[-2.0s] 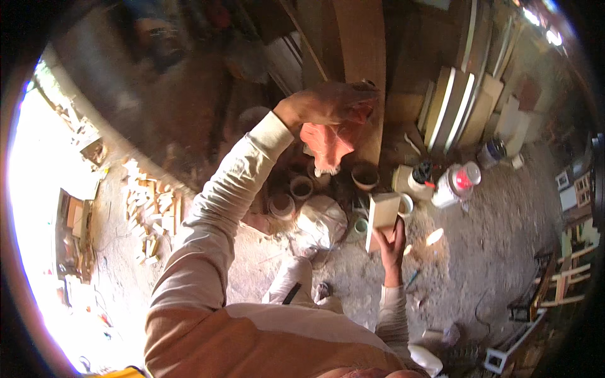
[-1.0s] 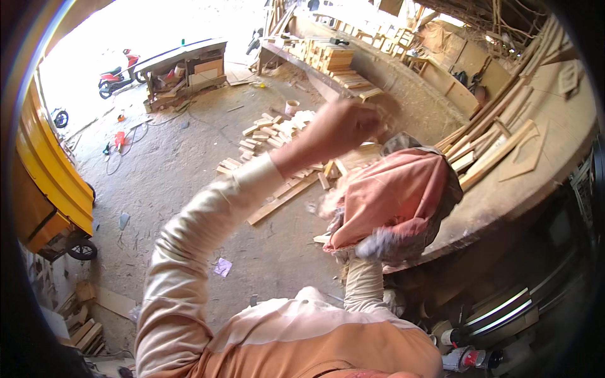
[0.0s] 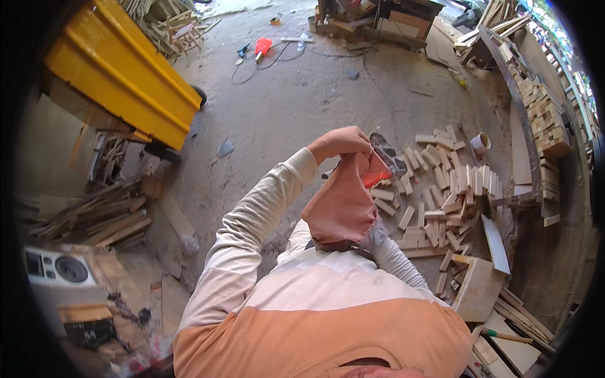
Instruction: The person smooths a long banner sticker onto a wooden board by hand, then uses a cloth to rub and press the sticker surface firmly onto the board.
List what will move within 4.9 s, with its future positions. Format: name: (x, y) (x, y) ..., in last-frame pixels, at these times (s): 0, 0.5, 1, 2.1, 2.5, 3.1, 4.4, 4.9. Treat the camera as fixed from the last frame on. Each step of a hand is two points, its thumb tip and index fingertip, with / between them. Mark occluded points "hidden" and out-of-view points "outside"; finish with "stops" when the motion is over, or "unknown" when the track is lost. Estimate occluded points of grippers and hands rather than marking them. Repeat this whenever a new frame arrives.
pink and grey cloth: (348, 200) (366, 74) outside outside outside outside (437, 10) outside
left hand: (373, 150)/(368, 154) (353, 53)/(347, 53) outside outside outside outside outside unknown
right hand: (344, 213)/(339, 198) (365, 100)/(364, 93) outside outside outside outside (435, 7)/(441, 11) outside

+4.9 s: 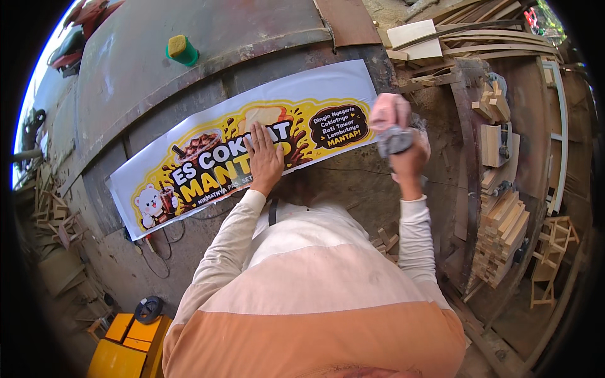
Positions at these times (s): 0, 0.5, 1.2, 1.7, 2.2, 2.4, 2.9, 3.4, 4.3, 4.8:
pink and grey cloth: (393, 128) (311, 131) (349, 123) (334, 117) (344, 123) (348, 120) (356, 109) (359, 109) (352, 117) (364, 114)
right hand: (390, 137)/(401, 132) (319, 149)/(322, 129) (356, 141)/(363, 119) (343, 134)/(352, 111) (353, 141)/(359, 116) (357, 140)/(363, 115) (364, 126)/(372, 105) (366, 127)/(373, 107) (360, 135)/(364, 116) (366, 131)/(374, 112)

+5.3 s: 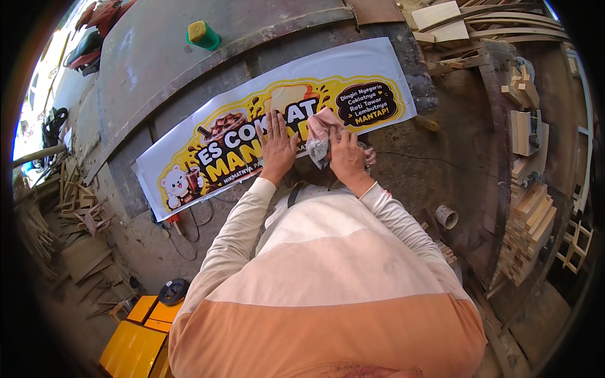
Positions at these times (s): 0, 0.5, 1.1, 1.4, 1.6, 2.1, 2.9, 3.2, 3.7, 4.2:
pink and grey cloth: (322, 134) (382, 118) (379, 121) (404, 98) (374, 95) (324, 111) (403, 92) (394, 94) (428, 136) (363, 116)
left hand: (296, 134)/(279, 115) (330, 144)/(314, 119) (366, 166)/(361, 150) (361, 186)/(360, 173) (325, 181)/(324, 169) (305, 150)/(289, 128) unknown
right hand: (338, 150)/(336, 128) (392, 117)/(386, 108) (378, 117)/(389, 101) (395, 93)/(405, 81) (375, 89)/(382, 81) (326, 111)/(335, 104) (397, 87)/(402, 70) (392, 91)/(401, 87) (452, 121)/(429, 114) (357, 100)/(375, 77)

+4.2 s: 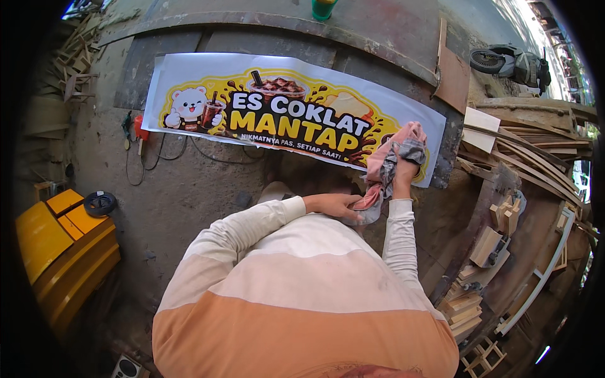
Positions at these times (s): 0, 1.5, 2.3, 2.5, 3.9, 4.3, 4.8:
pink and grey cloth: (392, 163) (352, 117) (342, 113) (350, 124) (360, 143) (357, 148) (339, 142)
left hand: (362, 219)/(364, 204) (320, 181)/(320, 165) (320, 183)/(321, 170) (319, 178)/(320, 165) (334, 198)/(331, 188) (334, 206)/(331, 195) (327, 203)/(325, 193)
right hand: (392, 146)/(417, 139) (354, 108)/(377, 104) (337, 102)/(358, 88) (344, 111)/(368, 90) (352, 128)/(359, 114) (347, 140)/(356, 128) (331, 136)/(339, 124)

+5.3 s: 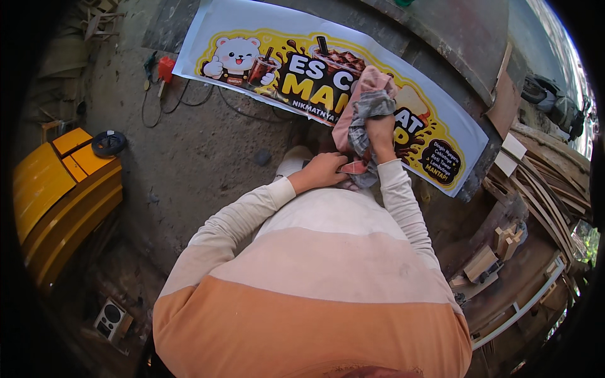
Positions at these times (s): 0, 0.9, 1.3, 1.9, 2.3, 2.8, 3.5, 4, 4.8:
pink and grey cloth: (364, 112) (393, 118) (378, 101) (384, 101) (382, 103) (379, 98) (374, 100) (376, 97) (379, 94)
long printed banner sticker: (342, 87) (342, 87) (342, 87) (344, 81) (334, 82) (335, 75) stops
white backing paper: hidden hidden hidden (175, 40) (162, 36) (136, 23) (184, 24) (162, 24) (105, 30)
left hand: (346, 177)/(344, 166) (340, 159)/(351, 129) (250, 101)/(249, 101) (185, 67)/(194, 69) (163, 70)/(170, 66) (129, 75)/(141, 55) (216, 48)/(218, 47) (170, 65)/(178, 54) (146, 72)/(156, 58)
right hand: (366, 108)/(374, 100) (386, 112)/(400, 104) (374, 91)/(390, 78) (379, 94)/(392, 81) (379, 98)/(393, 88) (376, 95)/(393, 83) (370, 93)/(385, 79) (377, 87)/(397, 75) (373, 88)/(392, 73)

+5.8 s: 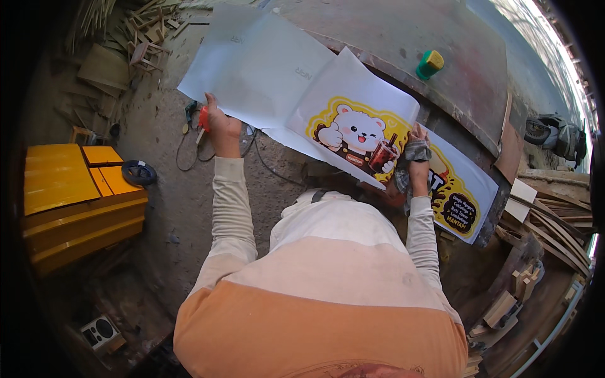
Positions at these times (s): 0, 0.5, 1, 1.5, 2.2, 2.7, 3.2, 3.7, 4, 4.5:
pink and grey cloth: (411, 161) (409, 159) (408, 160) (407, 158) (397, 153) (403, 163) (400, 162) stops
long printed banner sticker: (388, 151) (388, 151) (388, 151) (388, 153) (381, 149) (392, 146) (398, 154) (405, 150) (410, 149) (415, 153)
white backing paper: (255, 71) (268, 86) (264, 85) (275, 77) stops
left hand: (207, 93)/(220, 82) (217, 93)/(226, 88) (259, 118)/(271, 112) (314, 129)/(309, 128) (278, 110)/(279, 108) (265, 97)/(265, 96) (301, 109)/(296, 106) (287, 84)/(287, 82) (282, 100)/(281, 97) (290, 103)/(288, 99)
right hand: (410, 143)/(408, 132) (409, 152)/(414, 143) (408, 149)/(416, 137) (407, 145)/(417, 133) (400, 146)/(409, 144) (404, 155)/(413, 154) (401, 157)/(407, 158) (400, 157)/(408, 156) (399, 157)/(408, 153) (396, 153)/(405, 148)

